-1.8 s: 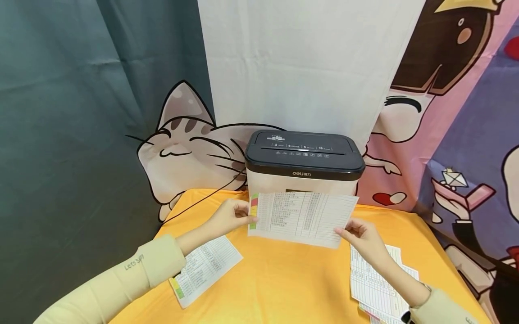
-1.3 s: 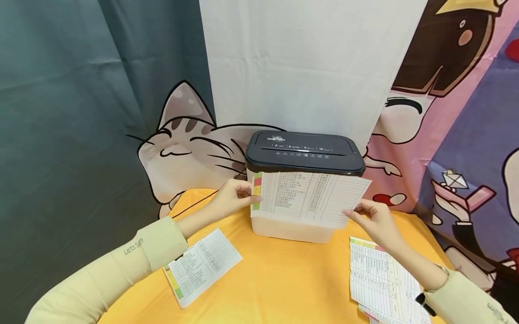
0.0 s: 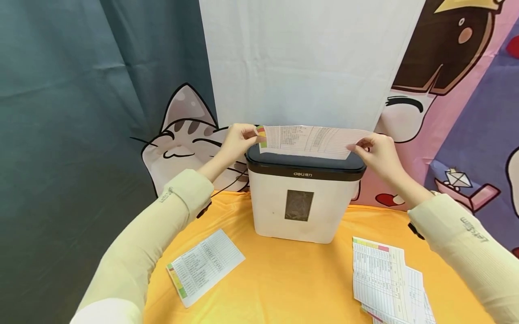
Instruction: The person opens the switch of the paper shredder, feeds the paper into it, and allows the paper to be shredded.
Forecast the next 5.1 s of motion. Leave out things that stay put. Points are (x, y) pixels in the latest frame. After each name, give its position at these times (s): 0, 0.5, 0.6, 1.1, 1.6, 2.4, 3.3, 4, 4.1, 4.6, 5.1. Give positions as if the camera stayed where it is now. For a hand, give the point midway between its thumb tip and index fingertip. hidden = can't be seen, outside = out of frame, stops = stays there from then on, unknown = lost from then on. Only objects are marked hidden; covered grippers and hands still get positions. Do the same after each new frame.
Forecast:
printed paper sheet with colored edge: (308, 141) (309, 136) (309, 135) (310, 135) (310, 138) (308, 134) (307, 138) (306, 147) (306, 147) (303, 151) hidden
left hand: (259, 139) (267, 131) (268, 131) (269, 133) (268, 139) (271, 134) (269, 133) (269, 141) stops
right hand: (351, 147) (349, 138) (349, 138) (350, 142) (347, 147) (345, 137) (343, 145) (340, 149) stops

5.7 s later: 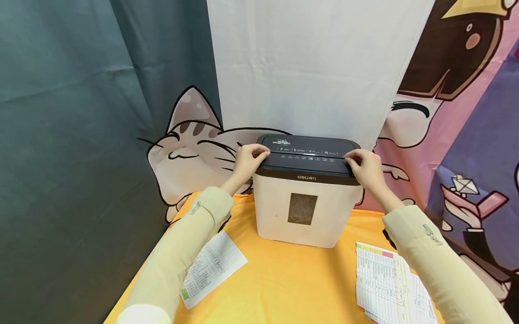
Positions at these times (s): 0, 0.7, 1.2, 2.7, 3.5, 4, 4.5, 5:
left hand: (269, 151) (261, 163) (240, 190) (190, 264) (175, 274) (170, 274) (173, 278) (174, 282)
right hand: (346, 157) (344, 167) (336, 187) (271, 248) (244, 252) (246, 246) (239, 251) (239, 260)

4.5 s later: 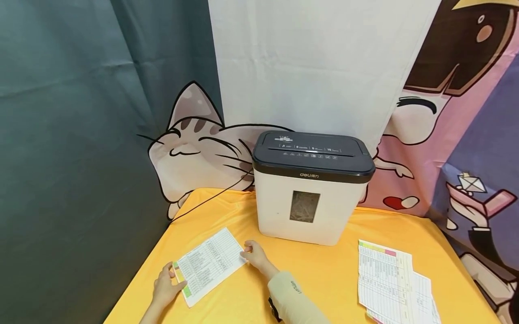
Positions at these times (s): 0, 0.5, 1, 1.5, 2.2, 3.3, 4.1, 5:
printed paper sheet with green-yellow edge: (210, 265) (210, 269) (213, 264) (215, 259) (229, 242) (258, 236) (290, 224) (310, 195)
left hand: (175, 275) (176, 279) (181, 287) (183, 280) (191, 251) (218, 236) (247, 223) (259, 200)
right hand: (241, 249) (240, 258) (245, 256) (247, 254) (262, 248) (293, 248) (329, 245) (356, 218)

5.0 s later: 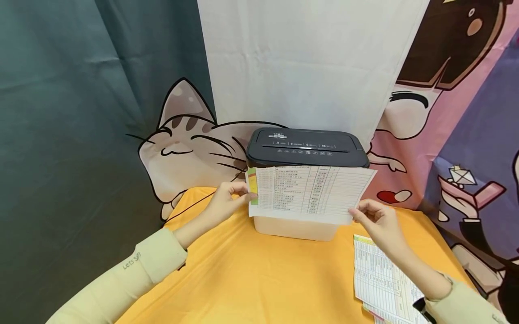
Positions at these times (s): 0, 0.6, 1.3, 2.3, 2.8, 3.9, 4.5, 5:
printed paper sheet with green-yellow edge: (307, 193) (312, 164) (314, 140) (313, 119) (313, 120) (312, 127) (312, 129) (312, 132)
left hand: (254, 199) (258, 167) (267, 143) (274, 125) (273, 125) (274, 131) (275, 128) (273, 132)
right hand: (352, 215) (360, 186) (358, 160) (350, 136) stops

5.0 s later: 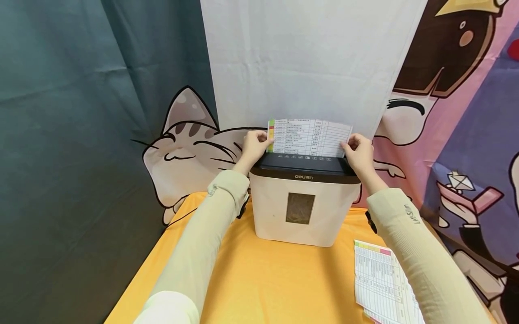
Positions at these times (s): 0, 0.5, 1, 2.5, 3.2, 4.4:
left hand: (272, 138) (272, 140) (272, 142) (274, 146) (284, 157) (342, 242)
right hand: (344, 142) (343, 145) (343, 149) (347, 149) (364, 170) (400, 231)

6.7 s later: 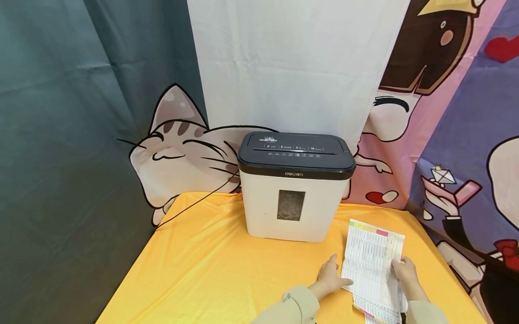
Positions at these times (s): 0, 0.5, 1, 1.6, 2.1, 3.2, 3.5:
printed paper sheet with cream strip and colored edge: (372, 265) (365, 245) (354, 236) (343, 234) (327, 234) (307, 228) (302, 224)
left hand: (346, 269) (341, 258) (342, 254) (324, 247) (307, 241) (282, 230) (275, 226)
right hand: (396, 260) (383, 245) (368, 243) (367, 240) (359, 238) (328, 233) (329, 232)

